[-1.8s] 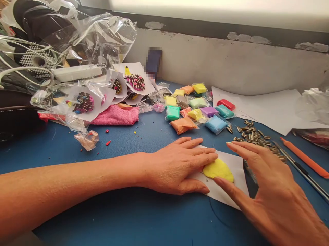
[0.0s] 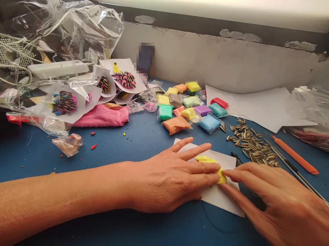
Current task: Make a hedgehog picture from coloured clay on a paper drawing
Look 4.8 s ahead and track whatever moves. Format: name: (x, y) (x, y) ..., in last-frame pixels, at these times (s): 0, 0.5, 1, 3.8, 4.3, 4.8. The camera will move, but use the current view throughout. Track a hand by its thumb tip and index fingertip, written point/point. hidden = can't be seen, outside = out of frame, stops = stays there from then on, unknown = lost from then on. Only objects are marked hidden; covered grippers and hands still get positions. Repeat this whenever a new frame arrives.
small white paper with hedgehog drawing: (211, 178) (210, 178) (213, 180) (211, 184) (208, 178) (208, 177)
left hand: (204, 195)/(223, 183) (203, 194)/(226, 181) (203, 193)/(223, 183) (232, 187)/(206, 184) (243, 197)/(214, 204) (193, 170)/(200, 165)
right hand: (227, 185)/(226, 177) (228, 182)/(222, 180) (234, 175)/(236, 175) unknown

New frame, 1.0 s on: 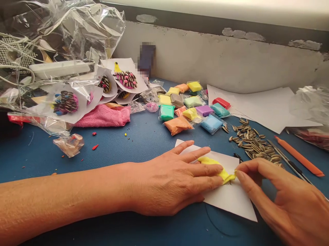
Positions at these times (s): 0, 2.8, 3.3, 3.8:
left hand: (206, 196)/(226, 185) (238, 191)/(209, 187) (250, 202)/(218, 207) (196, 171)/(203, 167)

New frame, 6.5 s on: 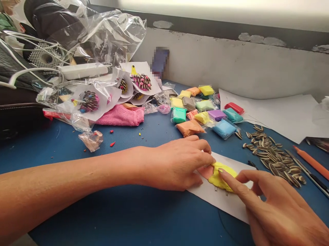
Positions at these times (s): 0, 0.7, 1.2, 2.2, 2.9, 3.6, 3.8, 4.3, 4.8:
small white paper with hedgehog drawing: (225, 186) (227, 186) (228, 186) (231, 185) (231, 185) (230, 184) (231, 184) (233, 184) (235, 184)
flattened yellow clay piece: (224, 177) (225, 178) (226, 178) (227, 177) (228, 178) (227, 177) (228, 177) (230, 177) (230, 178)
left hand: (197, 179)/(208, 175) (200, 178)/(207, 174) (200, 179)/(205, 176) (210, 187)/(224, 167) (228, 208)/(225, 166) (229, 207)/(223, 161) (230, 207)/(223, 160) (232, 207)/(225, 161) (234, 210)/(227, 159)
right hand: (250, 198)/(220, 171) (247, 190)/(217, 167) (256, 190)/(218, 168) (243, 185)/(227, 162) (242, 185)/(229, 162) (237, 180)/(223, 162) (240, 178)/(224, 159) (235, 179)/(223, 161) (240, 182)/(228, 163)

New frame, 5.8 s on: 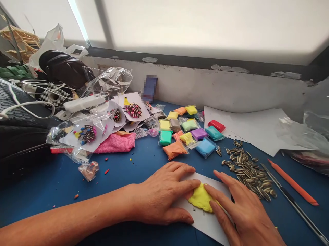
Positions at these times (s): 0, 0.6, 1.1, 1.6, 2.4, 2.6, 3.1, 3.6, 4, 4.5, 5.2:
small white paper with hedgehog drawing: (203, 205) (205, 207) (204, 207) (205, 208) (196, 203) (196, 201) (196, 203) (193, 201) (196, 203) (192, 200) (193, 199)
flattened yellow clay piece: (202, 198) (205, 199) (204, 199) (203, 199) (198, 196) (199, 194) (198, 196) (197, 195) (199, 197) (196, 194) (197, 194)
left hand: (197, 226)/(202, 186) (196, 229)/(204, 184) (195, 227)/(205, 187) (195, 228)/(208, 193) (192, 222)/(203, 180) (193, 229)/(199, 177) (195, 240)/(204, 180) (197, 240)/(203, 182) (192, 229)/(204, 182) (192, 235)/(202, 183) (188, 215)/(199, 180)
right hand: (213, 204)/(205, 185) (222, 205)/(213, 184) (225, 233)/(218, 196) outside/(216, 204) (213, 228)/(212, 193) (213, 231)/(216, 197) (217, 226)/(218, 196) (217, 229)/(212, 197) (220, 225)/(217, 199) (216, 226)/(209, 196) (219, 231)/(214, 200)

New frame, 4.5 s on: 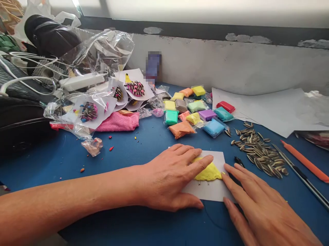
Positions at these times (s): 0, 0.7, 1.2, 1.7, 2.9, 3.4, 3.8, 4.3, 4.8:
left hand: (203, 206)/(214, 159) (199, 189)/(210, 156) (198, 190)/(211, 160) (199, 189)/(211, 160) (199, 190)/(209, 157) (199, 190)/(209, 158) (199, 191)/(208, 156) (200, 192)/(205, 157) (199, 193)/(204, 158)
right hand: (228, 199)/(220, 173) (233, 203)/(226, 176) (220, 204)/(222, 176) (218, 204)/(220, 175) unknown

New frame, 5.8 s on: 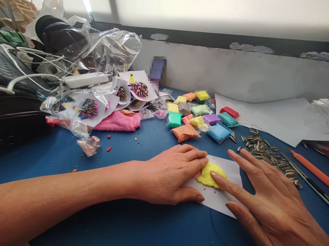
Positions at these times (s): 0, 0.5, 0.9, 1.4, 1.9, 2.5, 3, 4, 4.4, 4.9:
left hand: (205, 203)/(210, 165) (205, 203)/(209, 165) (204, 203)/(206, 167) (204, 204)/(207, 167) (205, 203)/(210, 165) (205, 204)/(207, 168) (205, 205)/(208, 158) (205, 205)/(212, 167) (206, 206)/(212, 168) (206, 206)/(212, 163)
right hand: (230, 198)/(212, 174) (233, 190)/(217, 168) (223, 193)/(211, 170) (229, 188)/(214, 165) (223, 185)/(213, 162) (221, 186)/(210, 164) (217, 185)/(207, 164) (226, 185)/(217, 161) (227, 191)/(217, 168) (225, 191)/(214, 166)

